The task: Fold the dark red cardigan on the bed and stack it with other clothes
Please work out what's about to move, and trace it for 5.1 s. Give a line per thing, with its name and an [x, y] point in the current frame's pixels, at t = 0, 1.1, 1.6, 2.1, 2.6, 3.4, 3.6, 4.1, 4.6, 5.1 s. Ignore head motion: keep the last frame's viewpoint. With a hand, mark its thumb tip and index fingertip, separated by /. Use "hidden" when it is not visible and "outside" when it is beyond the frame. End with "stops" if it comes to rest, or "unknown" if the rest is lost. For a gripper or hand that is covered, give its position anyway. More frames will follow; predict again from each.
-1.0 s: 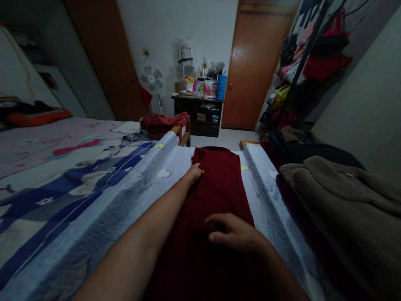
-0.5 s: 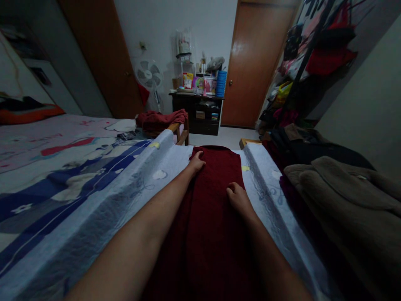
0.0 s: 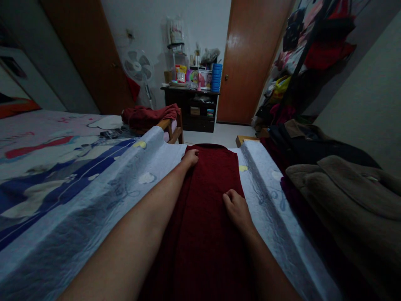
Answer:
dark red cardigan: [210, 205] [209, 215] [205, 234] [207, 232] [208, 228] [207, 227] [206, 229] [208, 225] [207, 216] [207, 216]
left hand: [198, 159]/[201, 153] [194, 209]/[197, 189] [173, 253]/[182, 218] [161, 262]/[175, 228] [191, 258]/[195, 231] [172, 250]/[182, 231] [171, 257]/[183, 239] [193, 195]/[199, 181] [203, 184]/[200, 174] [211, 186]/[210, 176]
right hand: [225, 194]/[224, 200] [228, 198]/[227, 195] [230, 201]/[228, 195] [225, 197]/[224, 197] [218, 188]/[218, 192] [220, 186]/[219, 182] [222, 192]/[218, 183] [222, 189]/[216, 184] [229, 192]/[223, 191] [218, 186]/[217, 186]

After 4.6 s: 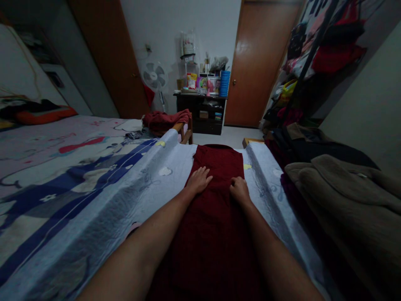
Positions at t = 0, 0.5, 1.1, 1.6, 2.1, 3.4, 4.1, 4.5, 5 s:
dark red cardigan: [214, 205] [215, 204] [209, 201] [211, 204] [211, 203] [211, 206] [214, 211] stops
left hand: [211, 177]/[209, 170] [218, 179]/[217, 171] [213, 166]/[212, 160] [210, 159]/[208, 154] [206, 157]/[209, 155] [209, 198]/[214, 188] [207, 243]/[211, 222] [208, 271]/[213, 240] [202, 272]/[210, 248]
right hand: [233, 185]/[229, 185] [224, 180]/[224, 180] [209, 186]/[213, 175] unknown

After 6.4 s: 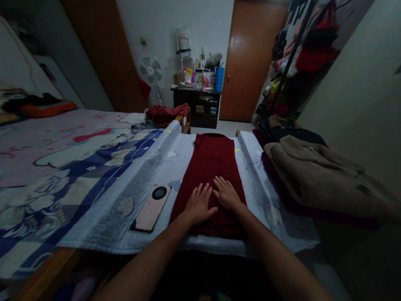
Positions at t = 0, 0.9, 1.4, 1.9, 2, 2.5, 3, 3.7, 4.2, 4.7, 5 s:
left hand: [216, 209]/[213, 189] [215, 188]/[210, 174] unknown
right hand: [214, 191]/[213, 180] [210, 166]/[212, 159] [210, 163]/[215, 156] [214, 175]/[218, 166] [215, 180]/[219, 170] [219, 170]/[227, 163] [210, 160]/[210, 153] [200, 156]/[199, 150] [198, 150]/[201, 144] [202, 157]/[204, 151] [214, 158]/[216, 153]

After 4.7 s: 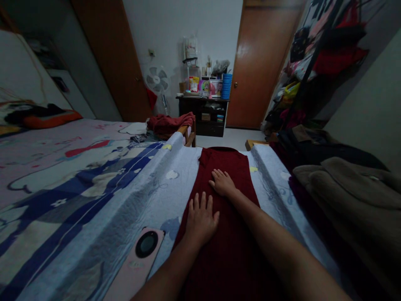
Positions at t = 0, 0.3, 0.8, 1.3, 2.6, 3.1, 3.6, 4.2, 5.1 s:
dark red cardigan: [224, 207] [225, 210] [227, 216] [225, 215] [226, 217] [226, 221] [229, 222] [227, 225] [228, 226]
left hand: [218, 213]/[211, 197] [218, 213]/[211, 197] [222, 216]/[214, 197] [224, 252]/[221, 222] [221, 283]/[223, 251] outside/[219, 278] outside/[208, 299] outside outside
right hand: [209, 181]/[212, 172] [225, 182]/[227, 174] [232, 205]/[238, 191] [231, 221]/[232, 202] [248, 276]/[247, 245] outside/[230, 270] outside/[220, 299] outside outside

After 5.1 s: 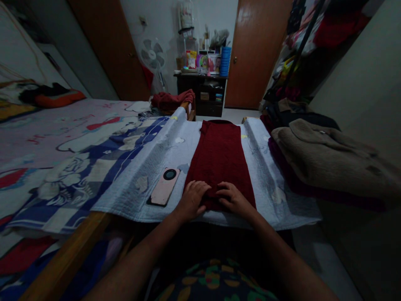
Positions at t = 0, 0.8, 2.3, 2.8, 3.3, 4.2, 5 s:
left hand: [203, 205]/[212, 190] [213, 203]/[216, 195] [222, 192]/[227, 180] [210, 183]/[217, 178] [205, 187]/[213, 179] [208, 191]/[212, 181] [215, 195]/[216, 180]
right hand: [220, 199]/[215, 194] [232, 201]/[224, 192] [231, 203]/[227, 190] [218, 200]/[213, 198] [209, 205]/[203, 201] [211, 206]/[209, 202] [218, 192]/[221, 175]

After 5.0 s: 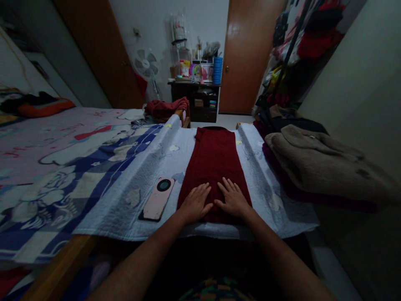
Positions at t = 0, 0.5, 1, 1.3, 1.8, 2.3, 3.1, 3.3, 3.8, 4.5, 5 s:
left hand: [212, 205]/[212, 189] [212, 185]/[213, 174] [213, 186]/[213, 175] [212, 196]/[217, 190] [213, 216]/[217, 207] [207, 222]/[216, 204] [211, 213]/[214, 206] [210, 211]/[212, 203] [209, 212]/[212, 204] [199, 210]/[208, 202] [198, 212]/[210, 199]
right hand: [215, 201]/[217, 184] [215, 182]/[216, 171] [220, 185]/[224, 173] [224, 196]/[226, 183] [224, 208]/[222, 193] [222, 224]/[217, 202] [220, 218]/[216, 200] [216, 216]/[214, 199] [217, 207]/[214, 203] [229, 218]/[220, 200] [252, 220]/[239, 199]

